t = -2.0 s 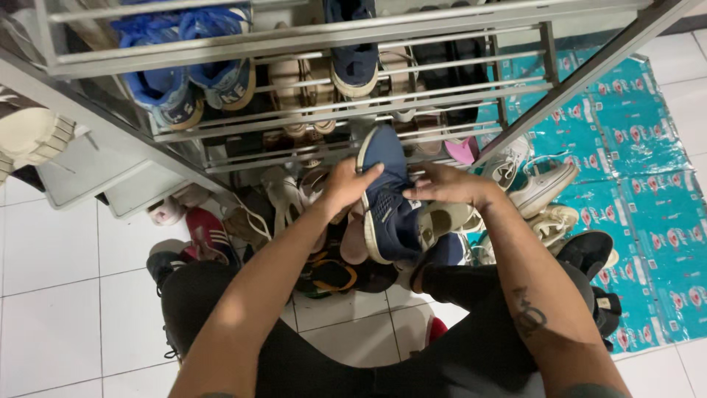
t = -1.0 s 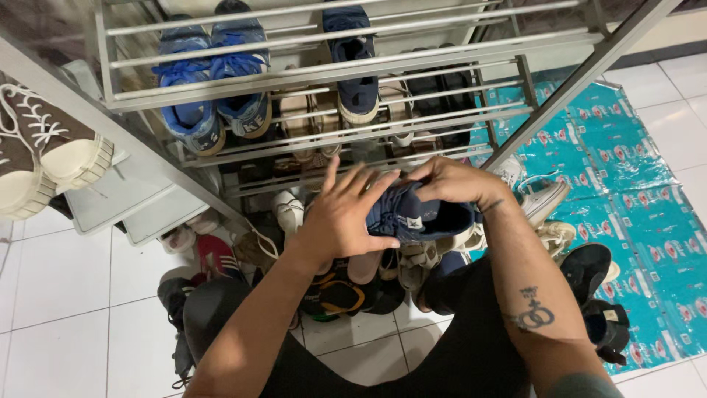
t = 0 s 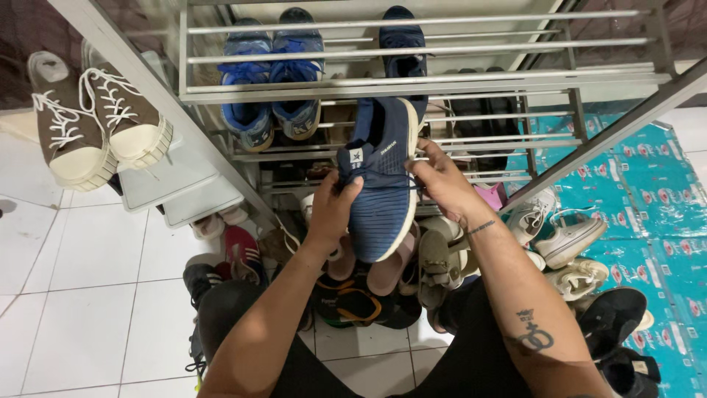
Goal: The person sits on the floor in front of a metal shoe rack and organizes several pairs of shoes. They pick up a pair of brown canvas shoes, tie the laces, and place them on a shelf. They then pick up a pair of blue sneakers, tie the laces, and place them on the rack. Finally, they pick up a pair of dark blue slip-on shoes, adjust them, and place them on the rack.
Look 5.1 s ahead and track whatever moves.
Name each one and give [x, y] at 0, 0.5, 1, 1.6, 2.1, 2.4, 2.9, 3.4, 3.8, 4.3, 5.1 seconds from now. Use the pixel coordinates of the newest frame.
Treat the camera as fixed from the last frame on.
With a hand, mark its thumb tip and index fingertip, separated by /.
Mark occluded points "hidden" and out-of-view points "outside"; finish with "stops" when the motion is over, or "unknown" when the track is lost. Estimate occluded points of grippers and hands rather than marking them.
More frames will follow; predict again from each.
navy blue knit sneaker with white sole: [381, 177] [385, 187] [397, 177] [448, 192] [413, 201] [411, 201] [405, 195] [413, 192] [413, 187] [424, 184] [416, 185]
left hand: [358, 181]/[357, 168] [380, 201]/[368, 168] [382, 191]/[382, 163] [425, 246]/[425, 193] [424, 213]/[411, 166] [416, 214]/[407, 167] [403, 202]/[401, 171] [398, 201]/[399, 166] [414, 210]/[391, 153] [410, 204]/[380, 146] [404, 207]/[398, 151]
right hand: [408, 162]/[403, 145] [416, 185]/[406, 154] [425, 191]/[407, 161] [504, 150]/[449, 142] [470, 142]/[439, 132] [429, 189]/[427, 147] [433, 199]/[431, 141] [429, 190]/[436, 166] [439, 187]/[445, 182] [443, 175]/[452, 173] [432, 181]/[441, 178]

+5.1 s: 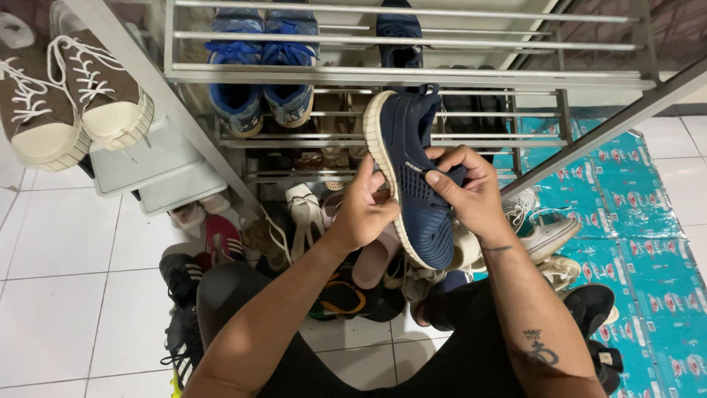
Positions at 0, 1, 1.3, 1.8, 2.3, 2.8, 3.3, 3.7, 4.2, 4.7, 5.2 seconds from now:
navy blue knit sneaker with white sole: [413, 179] [384, 184] [375, 183] [366, 169] [352, 139] stops
left hand: [400, 201]/[397, 143] [377, 153]/[389, 149] [359, 143]/[378, 144] [347, 125]/[363, 127] [364, 159]/[341, 149] [348, 143]/[338, 135] [318, 130]/[320, 120] [305, 129]/[309, 126] [326, 116]/[334, 122] [354, 137]/[356, 122] [351, 130]/[352, 118]
right hand: [430, 175]/[438, 173] [413, 170]/[393, 162] [398, 175]/[400, 146] [377, 170]/[377, 151] [362, 127]/[362, 113] [362, 141]/[365, 131] [384, 123]/[385, 128] [386, 122]/[386, 129] [400, 104]/[386, 109] [363, 131]/[356, 120] [363, 131]/[358, 126]

